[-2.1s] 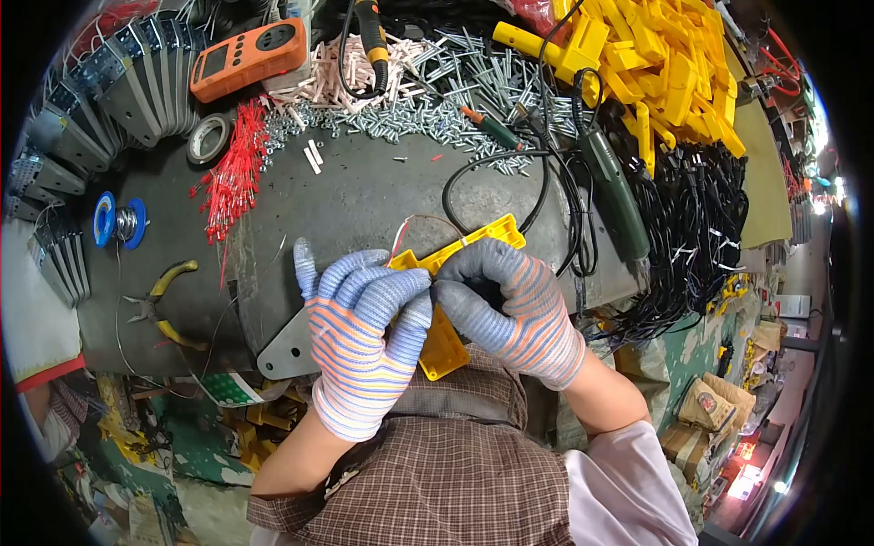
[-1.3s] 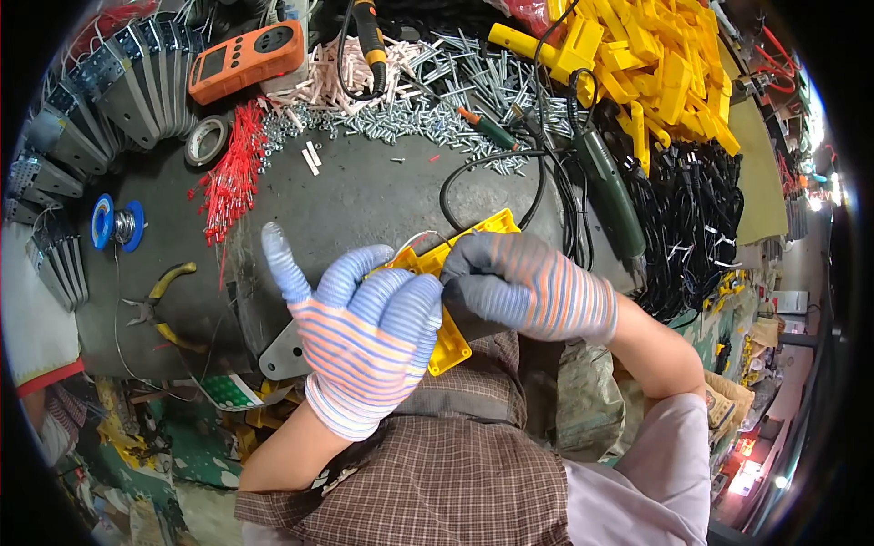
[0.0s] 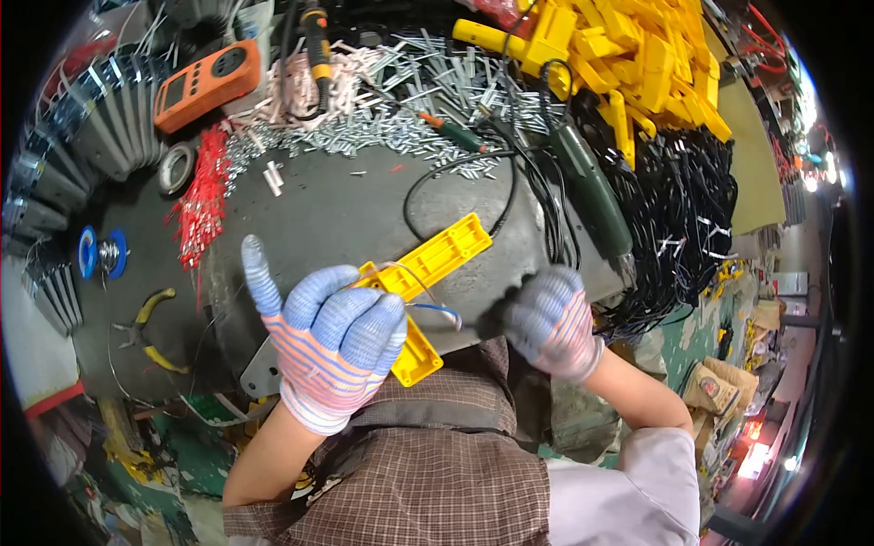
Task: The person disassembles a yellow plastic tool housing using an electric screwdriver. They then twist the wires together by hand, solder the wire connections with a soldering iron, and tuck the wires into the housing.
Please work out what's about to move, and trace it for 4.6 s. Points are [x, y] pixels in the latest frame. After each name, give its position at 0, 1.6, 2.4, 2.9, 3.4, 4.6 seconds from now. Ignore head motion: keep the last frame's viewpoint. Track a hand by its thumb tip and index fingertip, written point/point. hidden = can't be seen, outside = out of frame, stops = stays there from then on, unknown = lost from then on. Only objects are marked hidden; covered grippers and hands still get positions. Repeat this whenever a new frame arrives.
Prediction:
yellow plastic tool housing with metal plate and wires: [397, 288] [332, 346] stops
black and orange soldering iron: [317, 44] [368, 23] [558, 317] [555, 319] [566, 322] [559, 434]
thin solder wire strand: [120, 388] [107, 400] [121, 400] [123, 399] [126, 399] [137, 405]
left hand: [394, 315]/[390, 311] [277, 392]/[256, 389] [327, 335]/[310, 330] [329, 333]/[315, 325] [328, 323]/[316, 322] [358, 383]/[344, 373]
right hand: [509, 328]/[511, 315] [342, 59]/[339, 23] [528, 331]/[580, 264] [517, 330]/[549, 289] [523, 330]/[551, 301] [529, 464]/[600, 378]

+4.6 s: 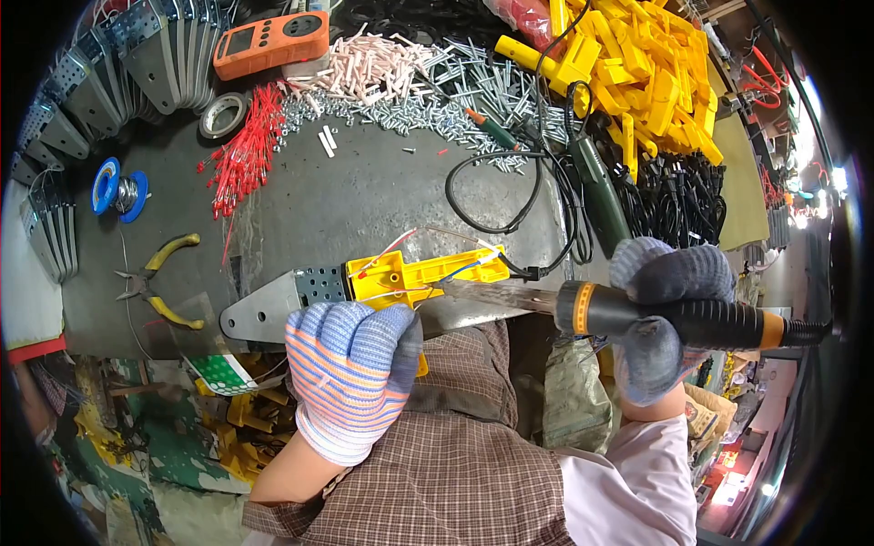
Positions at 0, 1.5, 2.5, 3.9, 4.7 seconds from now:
yellow plastic tool housing with metal plate and wires: [389, 285] [389, 285] [389, 285] [438, 281] [441, 265]
black and orange soldering iron: [638, 315] [661, 239] [394, 19] stops
thin solder wire strand: [142, 349] [112, 331] stops
left hand: [408, 334]/[405, 316] [182, 150]/[173, 135] [291, 234]/[283, 195] [449, 258]/[453, 239] [465, 294]/[463, 269]
right hand: [624, 337]/[656, 276] [699, 222]/[694, 195] [522, 258]/[523, 221] [503, 267]/[498, 256] [507, 244]/[494, 221]

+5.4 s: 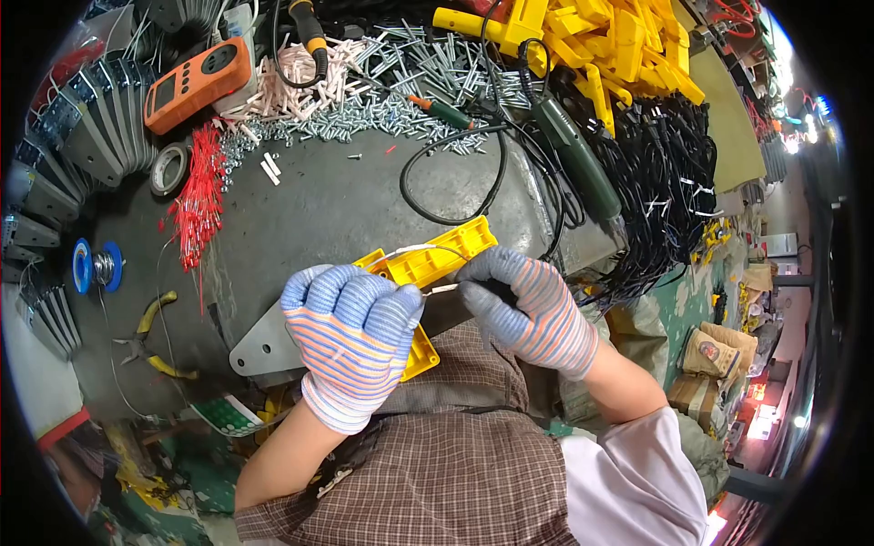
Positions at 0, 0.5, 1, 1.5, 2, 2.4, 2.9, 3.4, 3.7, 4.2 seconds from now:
yellow plastic tool housing with metal plate and wires: [402, 280] [400, 279] [398, 279] [395, 283] [395, 282] [390, 287] [384, 298] [385, 297] stops
left hand: [415, 307]/[409, 296] [414, 301]/[403, 288] [405, 299]/[396, 282] [399, 290]/[388, 281] [401, 300]/[395, 284] [386, 286]/[372, 250] [381, 273]/[376, 261] [372, 268]/[366, 253] [371, 266]/[360, 251] [370, 264]/[359, 252]
right hand: [471, 293]/[466, 281] [453, 292]/[451, 276] [434, 290]/[429, 266] [459, 289]/[451, 264] [461, 282]/[461, 273] [460, 305]/[456, 286] [397, 312]/[413, 297] [407, 295]/[411, 281] [409, 314]/[406, 293] [440, 103]/[451, 89]

